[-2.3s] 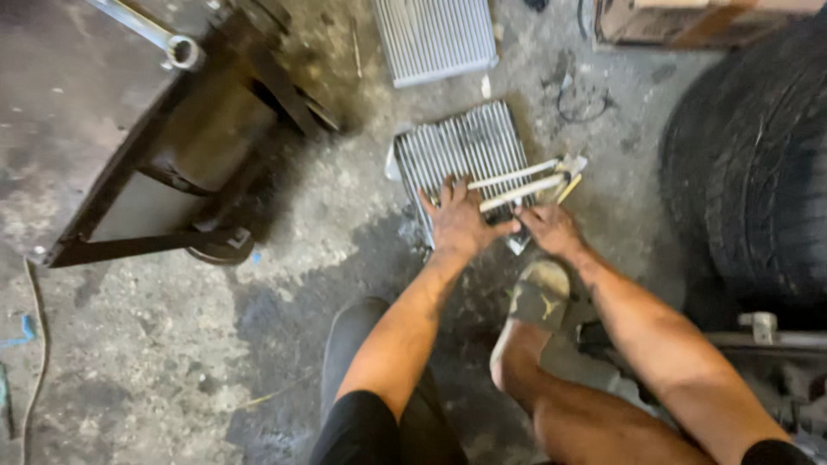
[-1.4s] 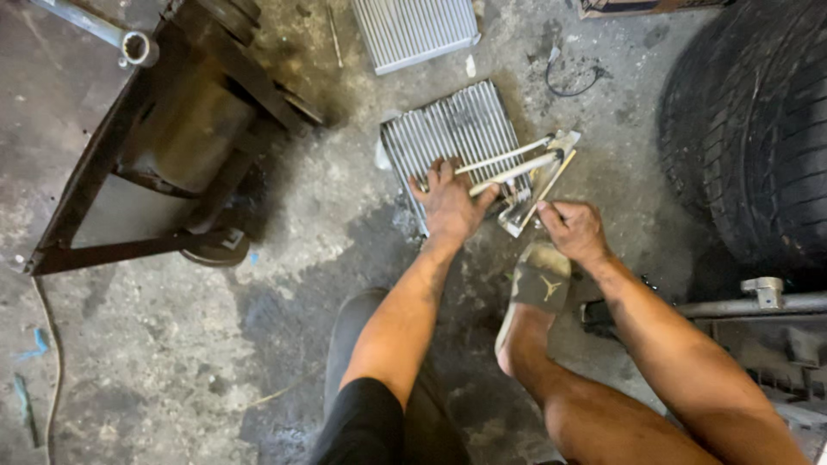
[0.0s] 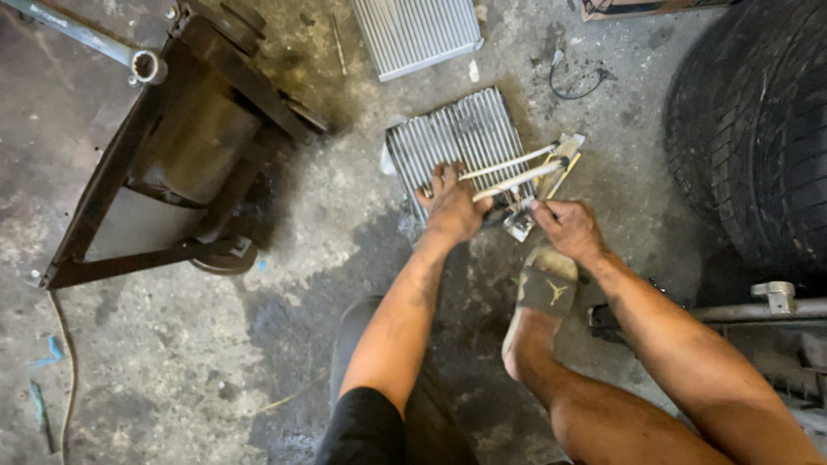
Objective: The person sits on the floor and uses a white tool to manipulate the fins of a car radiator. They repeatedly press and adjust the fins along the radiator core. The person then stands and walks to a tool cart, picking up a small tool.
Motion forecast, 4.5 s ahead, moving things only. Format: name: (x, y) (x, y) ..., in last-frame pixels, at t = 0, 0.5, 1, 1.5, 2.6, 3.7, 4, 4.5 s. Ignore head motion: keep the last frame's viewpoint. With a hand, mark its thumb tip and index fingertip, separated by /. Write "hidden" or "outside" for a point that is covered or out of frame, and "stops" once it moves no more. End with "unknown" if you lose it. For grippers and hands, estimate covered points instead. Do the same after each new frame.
finned radiator core with pipes: (460, 163) (471, 154) (477, 146) (490, 143) (512, 142) (530, 140) (535, 142) (538, 143)
left hand: (494, 207)/(472, 181) (509, 194)/(478, 160) (508, 176)/(484, 170) (523, 186)/(505, 167) (538, 211)/(544, 188) (554, 207)/(559, 188) (570, 213)/(575, 180) (571, 207)/(575, 189)
right hand: (534, 206)/(540, 216) (539, 204)/(541, 204) (520, 220)/(519, 184) (530, 212)/(532, 174) (552, 202)/(553, 178) (566, 201)/(567, 182) (567, 204)/(567, 182) (579, 205)/(579, 184)

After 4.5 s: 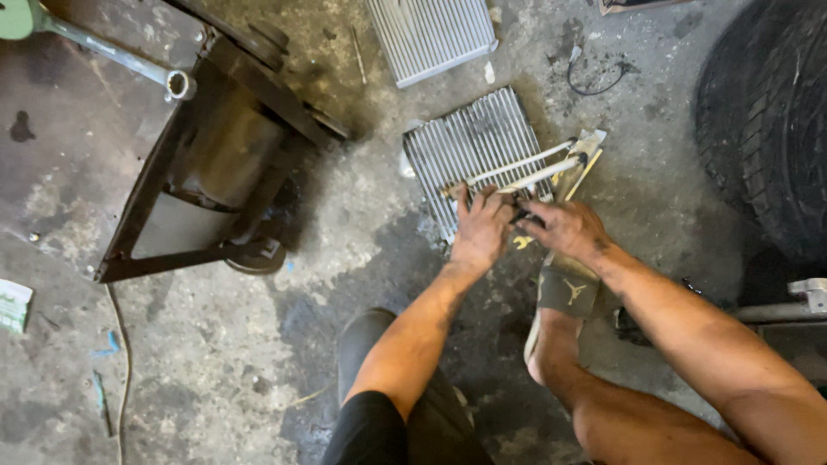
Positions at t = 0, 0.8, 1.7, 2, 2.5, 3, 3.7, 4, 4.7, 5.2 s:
finned radiator core with pipes: (476, 163) (475, 163) (479, 165) (477, 169) (483, 165) (477, 160) (476, 163) (478, 166) (510, 183) (508, 185)
left hand: (510, 229)/(513, 210) (514, 233)/(516, 207) (516, 231)/(525, 212) (513, 232)/(517, 198) (512, 231)/(514, 210) (512, 225)/(508, 206) (510, 230)/(508, 218) (513, 235)/(513, 208) (537, 248)/(537, 229) (535, 249)/(535, 234)
right hand: (522, 226)/(523, 204) (522, 234)/(525, 205) (531, 228)/(538, 216) (548, 188)/(527, 224) (516, 196)/(510, 225) (514, 194)/(504, 219) (515, 203)/(510, 229) (519, 206)/(511, 228) (542, 223)/(527, 242) (541, 230)/(530, 243)

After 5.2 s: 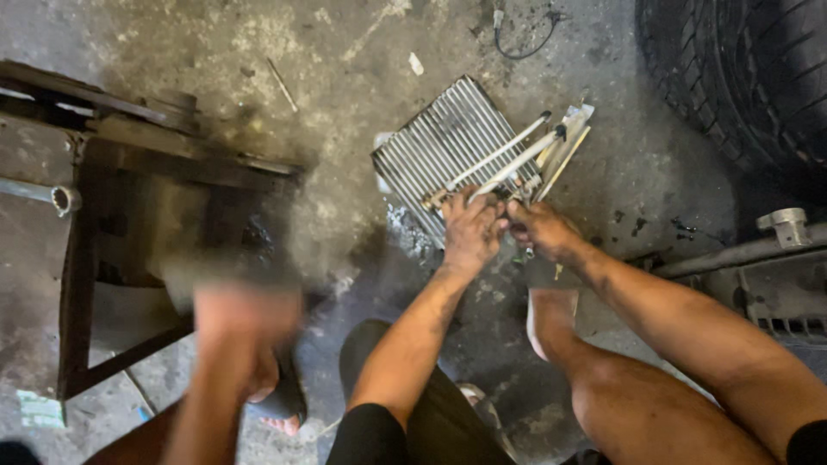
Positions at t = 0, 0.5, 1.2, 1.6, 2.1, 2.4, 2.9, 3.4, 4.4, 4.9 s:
finned radiator core with pipes: (459, 161) (457, 165) (455, 167) (453, 167) (453, 165) (451, 165) (448, 167) (445, 168) (444, 170) (442, 174)
small silver wrench: hidden (527, 239) (524, 229) (525, 228) (519, 227) (524, 224) (520, 227) (516, 228) (517, 231) (509, 233)
left hand: (506, 222)/(502, 206) (502, 227)/(496, 206) (497, 233)/(492, 199) (495, 232)/(490, 200) (494, 229)/(489, 198) (491, 230)/(487, 199) (491, 232)/(485, 202) (487, 233)/(480, 202) (488, 234)/(479, 204) (493, 212)/(467, 191)
right hand: (509, 200)/(503, 216) (512, 195)/(505, 220) (507, 200)/(502, 219) (493, 213)/(500, 219) (498, 193)/(498, 214) (498, 195)/(495, 214) (499, 190)/(496, 211) (497, 202)/(508, 226) (497, 205)/(498, 218) (487, 208)/(485, 227)

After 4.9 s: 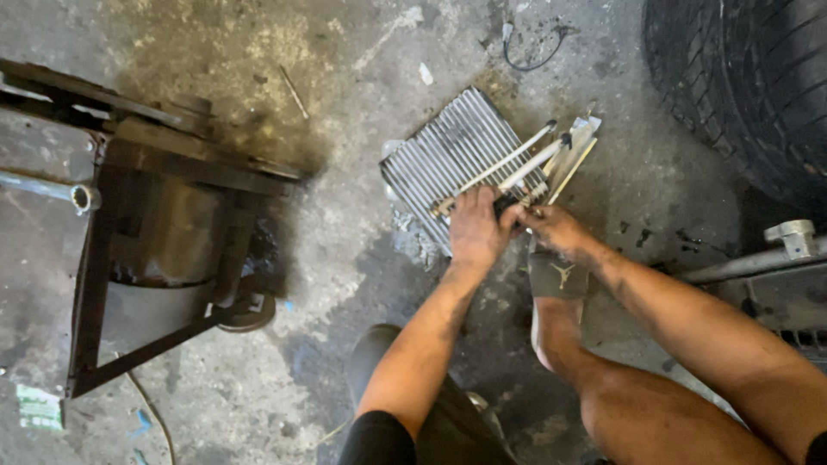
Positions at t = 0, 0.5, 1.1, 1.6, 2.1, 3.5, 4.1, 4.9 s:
finned radiator core with pipes: (467, 171) (468, 171) (471, 171) (472, 173) (474, 171) (481, 167) stops
left hand: (519, 209)/(491, 188) (518, 218)/(497, 178) (512, 224)/(505, 178) (521, 221)/(502, 185) (514, 232)/(505, 179) (518, 231)/(528, 213) (515, 230)/(521, 219) (533, 220)/(531, 210)
right hand: (511, 207)/(507, 226) (514, 220)/(515, 227) (516, 220)/(517, 228) (515, 220)/(522, 231) (519, 221)/(523, 229) (553, 176)/(545, 202) (533, 152)/(544, 144) (541, 152)/(549, 142)

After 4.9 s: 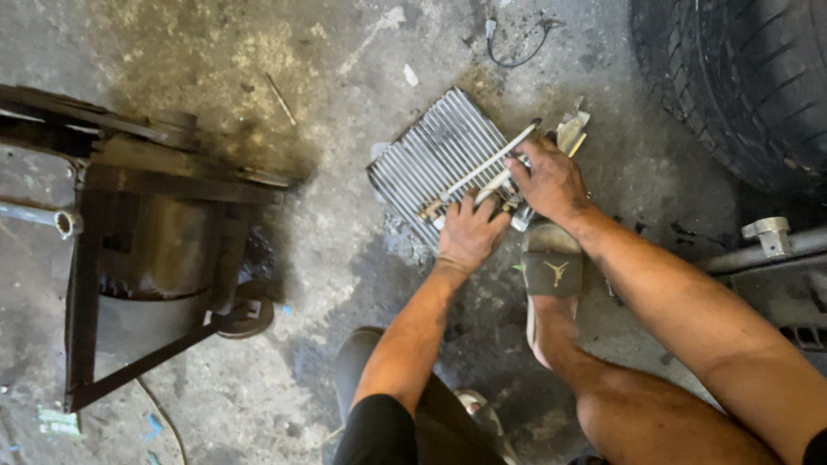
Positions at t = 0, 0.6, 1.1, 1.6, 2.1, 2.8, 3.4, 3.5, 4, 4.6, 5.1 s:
finned radiator core with pipes: (452, 172) (455, 172) (455, 168) (462, 171) stops
left hand: (505, 229)/(502, 219) (509, 231)/(502, 220) (497, 229)/(500, 219) (504, 231)/(502, 221) (519, 213)/(449, 188) (507, 223)/(462, 183) (497, 229)/(471, 186) (492, 230)/(470, 187) (503, 225)/(466, 181) (495, 223)/(462, 186) (497, 219)/(471, 199)

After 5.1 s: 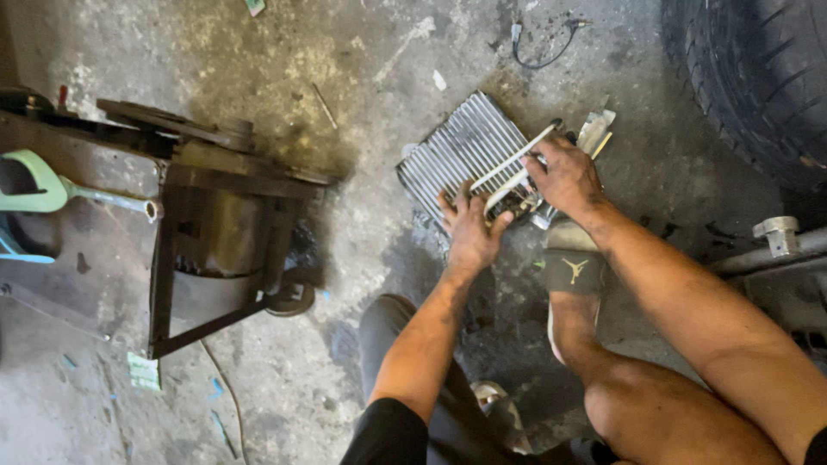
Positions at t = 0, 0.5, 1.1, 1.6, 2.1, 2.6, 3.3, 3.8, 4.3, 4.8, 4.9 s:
left hand: (511, 218)/(488, 198) (506, 215)/(486, 196) (511, 228)/(492, 184) (513, 229)/(483, 181) (516, 228)/(484, 176) (519, 230)/(481, 178) (528, 224)/(487, 183) (516, 210)/(482, 171) (533, 219)/(491, 180) (539, 212)/(494, 177) (537, 215)/(491, 182)
right hand: (524, 159)/(531, 151) (522, 158)/(529, 149) (521, 153)/(527, 143) (521, 151)/(527, 143) (523, 148)/(529, 138) (520, 142)/(528, 136) stops

